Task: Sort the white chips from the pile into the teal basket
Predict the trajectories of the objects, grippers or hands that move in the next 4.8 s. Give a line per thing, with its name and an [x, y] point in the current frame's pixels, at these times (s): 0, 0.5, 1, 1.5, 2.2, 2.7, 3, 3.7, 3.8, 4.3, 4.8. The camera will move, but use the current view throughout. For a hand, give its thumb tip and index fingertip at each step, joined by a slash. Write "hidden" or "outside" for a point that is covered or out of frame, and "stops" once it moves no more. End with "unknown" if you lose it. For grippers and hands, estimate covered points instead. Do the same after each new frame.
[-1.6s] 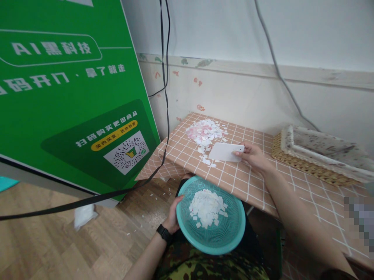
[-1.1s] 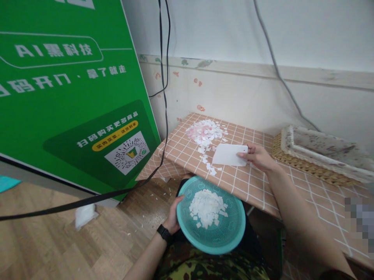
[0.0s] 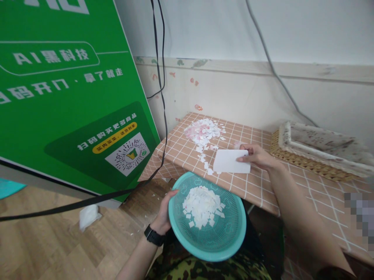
teal plastic basket: [207, 216] [204, 215] [204, 214] [203, 213] [190, 204] [191, 204] [193, 206] [199, 208] [198, 208] [197, 207] [192, 205]
white plastic scraper: [231, 161] [223, 166] [224, 161] [221, 170] [218, 156] [210, 167] [223, 146] [219, 156] [217, 163] [220, 146] [211, 147]
left hand: [178, 191]/[183, 193] [176, 190]/[180, 192] [175, 189]/[179, 193] [175, 189]/[180, 191] [164, 184]/[170, 185] [165, 184]/[170, 185] [167, 186]/[173, 187] [173, 189]/[177, 191] [172, 188]/[176, 190] [171, 189]/[175, 190] [167, 187]/[170, 189]
right hand: [239, 161]/[242, 157] [232, 164]/[237, 161] [232, 160]/[237, 157] [229, 169]/[231, 165] [225, 156]/[231, 154] [219, 167]/[221, 164] [231, 146]/[231, 142] [226, 155]/[232, 156] [224, 161]/[230, 161] [227, 145]/[228, 142] [217, 143]/[217, 138]

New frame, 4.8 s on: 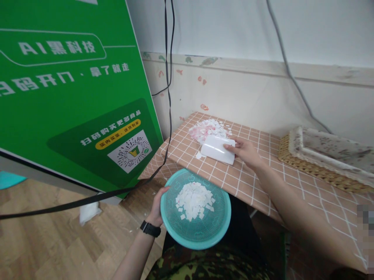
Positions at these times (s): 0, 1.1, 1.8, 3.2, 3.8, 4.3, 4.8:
white plastic scraper: [218, 149] [222, 155] [233, 154] [220, 147] [223, 156] [217, 152] [214, 154]
right hand: [226, 145]/[225, 140] [228, 152]/[227, 148] [240, 149]/[238, 146] [228, 147]/[228, 142] [229, 155]/[236, 157] [223, 153]/[226, 154] [222, 154]/[224, 154]

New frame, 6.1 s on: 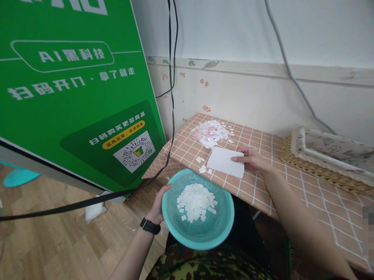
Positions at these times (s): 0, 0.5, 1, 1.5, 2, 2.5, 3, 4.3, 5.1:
white plastic scraper: [226, 162] [224, 163] [220, 153] [219, 160] [233, 148] [237, 145] [233, 146] [232, 153] [233, 155]
right hand: [233, 160]/[239, 158] [233, 161]/[239, 159] [228, 153]/[233, 152] [229, 158]/[229, 155] [241, 145]/[243, 145] [245, 143]/[245, 142] [241, 144]/[242, 143] [241, 149]/[240, 147] [240, 150]/[240, 149]

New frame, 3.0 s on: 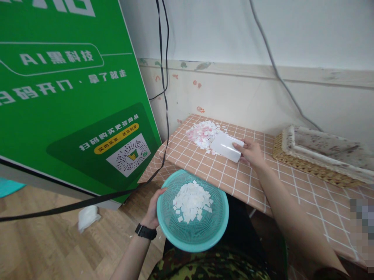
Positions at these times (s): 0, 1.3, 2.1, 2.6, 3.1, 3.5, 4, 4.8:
teal plastic basket: [193, 211] [193, 211] [194, 211] [193, 211] [193, 211] [193, 211] [193, 210] [201, 218]
white plastic scraper: [227, 146] [227, 153] [227, 155] [225, 152] [221, 155] [222, 155] [223, 156] [194, 176]
left hand: [168, 190]/[172, 191] [168, 190]/[173, 191] [168, 190]/[172, 192] [168, 190]/[171, 192] [167, 190]/[172, 192] [168, 190]/[172, 192] [168, 190]/[172, 191] [175, 193]/[180, 196]
right hand: [234, 144]/[236, 143] [234, 149]/[234, 146] [233, 150]/[234, 148] [232, 148]/[233, 146] [229, 151]/[229, 149] [230, 150]/[230, 148] [229, 150]/[229, 149] [204, 191]/[198, 185]

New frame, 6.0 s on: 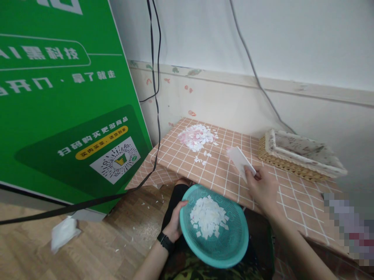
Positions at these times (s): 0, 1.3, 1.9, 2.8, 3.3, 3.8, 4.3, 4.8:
teal plastic basket: [214, 226] [195, 216] [194, 217] stops
white plastic scraper: [241, 162] [218, 153] [224, 149] [225, 147] [222, 149] [220, 147] [225, 148] [217, 145]
left hand: [188, 201]/[192, 206] [169, 196]/[173, 198] stops
right hand: [247, 169]/[249, 169] [226, 155]/[227, 159] [229, 150]/[229, 152] [233, 148]/[233, 149] [229, 149]/[230, 150] [227, 146]/[228, 148] [229, 147]/[230, 149] [222, 147]/[222, 148]

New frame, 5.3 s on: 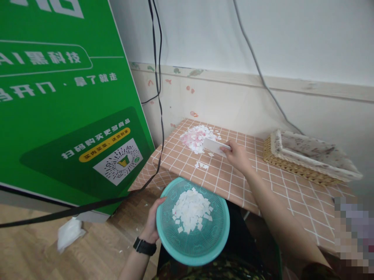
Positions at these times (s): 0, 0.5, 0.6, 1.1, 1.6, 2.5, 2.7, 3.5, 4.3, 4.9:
teal plastic basket: [193, 221] [194, 220] [195, 220] [202, 222] [212, 224] [197, 220] [196, 220] [194, 216] stops
white plastic scraper: [216, 147] [217, 153] [219, 152] [218, 150] [225, 149] [215, 158] [216, 157] [217, 159] [212, 168] [220, 168]
left hand: [168, 199]/[172, 201] [169, 197]/[173, 199] [169, 197]/[174, 199] [175, 198]/[180, 199] [185, 199]/[190, 202] [169, 203]/[174, 203] [167, 202]/[173, 202] [164, 197]/[171, 196] stops
right hand: [224, 148]/[225, 149] [224, 152]/[227, 154] [226, 151]/[228, 153] [226, 149]/[227, 150] [233, 147]/[234, 148] [223, 156]/[227, 156] [223, 155]/[227, 156] [224, 156]/[226, 154] [219, 167]/[222, 164] [229, 167]/[230, 163]

